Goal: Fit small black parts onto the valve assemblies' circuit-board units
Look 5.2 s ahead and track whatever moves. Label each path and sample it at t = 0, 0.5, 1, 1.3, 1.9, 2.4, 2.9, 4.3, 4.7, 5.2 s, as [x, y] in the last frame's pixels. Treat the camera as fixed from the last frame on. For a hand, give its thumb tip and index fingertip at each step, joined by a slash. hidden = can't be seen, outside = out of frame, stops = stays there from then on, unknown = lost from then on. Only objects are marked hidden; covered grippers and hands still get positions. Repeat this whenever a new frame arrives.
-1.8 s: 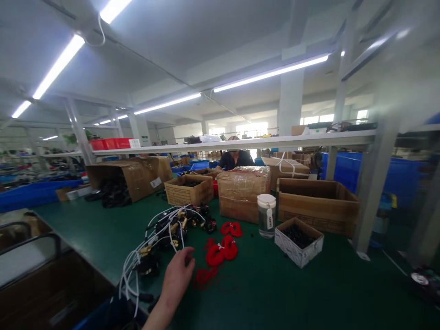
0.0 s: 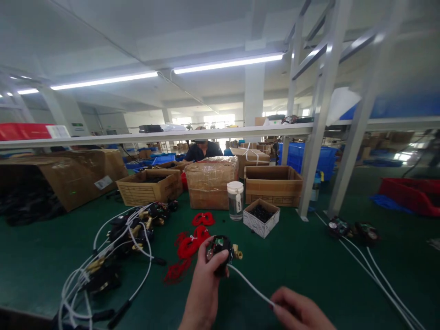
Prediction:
black valve assembly with circuit board and white cable: [221, 254] [251, 262] stops
thin red sealing ring: hidden hidden hidden hidden hidden hidden [199, 267] [244, 277] outside outside
left hand: [224, 250]/[216, 238] [259, 281]/[243, 246] [254, 278]/[252, 250] [254, 277]/[252, 250] [200, 263]/[203, 262] [203, 258]/[204, 265] [197, 266]/[200, 265] [242, 274]/[240, 275] [235, 274]/[266, 275] [236, 284]/[264, 275]
right hand: [272, 307]/[268, 316] [297, 254]/[296, 257] [271, 274]/[262, 253] [265, 283]/[255, 261] [275, 280]/[267, 265] [274, 279]/[267, 265] [275, 280]/[267, 267] [250, 291]/[246, 286] [256, 319]/[244, 314] [275, 308]/[266, 312]

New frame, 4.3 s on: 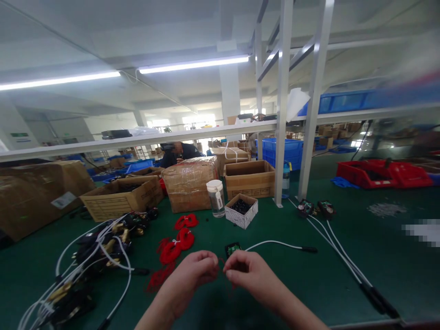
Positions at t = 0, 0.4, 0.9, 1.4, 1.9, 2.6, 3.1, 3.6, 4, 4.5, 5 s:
thin red sealing ring: [222, 267] [216, 316] [235, 322] [232, 314] [231, 306] [239, 266] [235, 252] [231, 249] stops
left hand: [219, 264]/[219, 267] [215, 267]/[242, 261] [217, 276]/[241, 262] [207, 275]/[227, 254] [209, 275]/[227, 260] [235, 272]/[240, 269] [231, 251]/[234, 255] [228, 249]/[229, 250] [225, 251]/[227, 254] [226, 249]/[227, 247] [226, 247]/[229, 248]
right hand: [228, 278]/[225, 275] [231, 299]/[220, 299] [251, 288]/[243, 293] [244, 304]/[247, 311] [248, 300]/[246, 303] [248, 266]/[245, 270] [238, 247]/[239, 250] [235, 247]/[236, 248] stops

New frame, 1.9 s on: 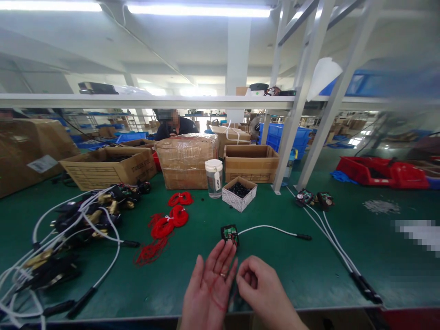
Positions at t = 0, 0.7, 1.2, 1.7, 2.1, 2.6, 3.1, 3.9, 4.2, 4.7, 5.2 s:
thin red sealing ring: [223, 286] [234, 248] [230, 234] [227, 231] [227, 232] [226, 232] [226, 231] [231, 227] [227, 229] [229, 227] [230, 226]
left hand: [202, 255]/[223, 242] [230, 253]/[234, 251] [227, 233]/[229, 237] [223, 230]/[224, 232] [220, 232]/[222, 236] [221, 231]/[223, 228] [222, 229]/[224, 229] stops
right hand: [241, 280]/[238, 283] [243, 249]/[240, 252] [235, 230]/[235, 233] [231, 229]/[232, 231] [232, 230]/[232, 229] [231, 230]/[231, 229] [232, 230]/[231, 230] [239, 221]/[237, 223] [229, 230]/[230, 228] [236, 226]/[234, 227] [235, 224]/[234, 225]

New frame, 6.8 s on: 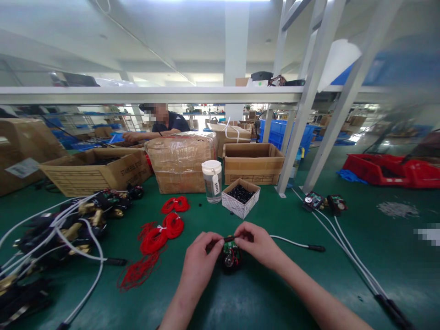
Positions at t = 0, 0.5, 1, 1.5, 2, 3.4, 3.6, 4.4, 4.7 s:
left hand: [222, 240]/[224, 243] [221, 246]/[224, 241] [220, 251]/[223, 240] [220, 261]/[222, 240] [222, 263]/[222, 239] [218, 262]/[220, 240] [215, 266]/[220, 239] [222, 261]/[221, 237] [233, 251]/[230, 234]
right hand: [237, 242]/[235, 239] [239, 246]/[235, 240] [241, 252]/[234, 239] [243, 259]/[234, 239] [241, 264]/[234, 238] [246, 195]/[241, 195] [235, 199]/[237, 196] [247, 215]/[249, 218] [249, 265]/[247, 255]

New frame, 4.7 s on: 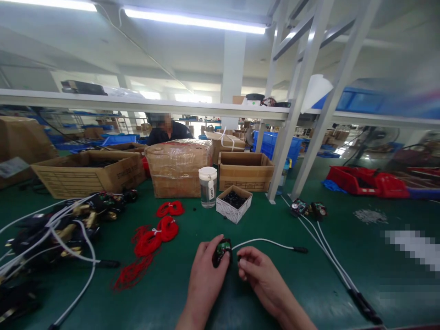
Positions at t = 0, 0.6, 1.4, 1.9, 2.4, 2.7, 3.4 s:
black valve assembly with circuit board and white cable: [223, 253] [223, 253] [224, 253] [224, 252] [225, 252] [224, 253] [243, 236]
small black plastic part: [239, 258] [242, 264] [233, 257] [227, 254] [227, 253] hidden hidden
left hand: [225, 252]/[223, 236] [222, 253]/[221, 237] [223, 256]/[223, 237] [223, 256]/[225, 238] [223, 257]/[226, 239] [224, 256]/[225, 238] [246, 238]/[243, 227]
right hand: [240, 263]/[238, 255] [242, 267]/[239, 261] [234, 257]/[230, 253] [231, 256]/[229, 257] [227, 254]/[232, 256] [236, 248]/[236, 255] [271, 244]/[268, 232]

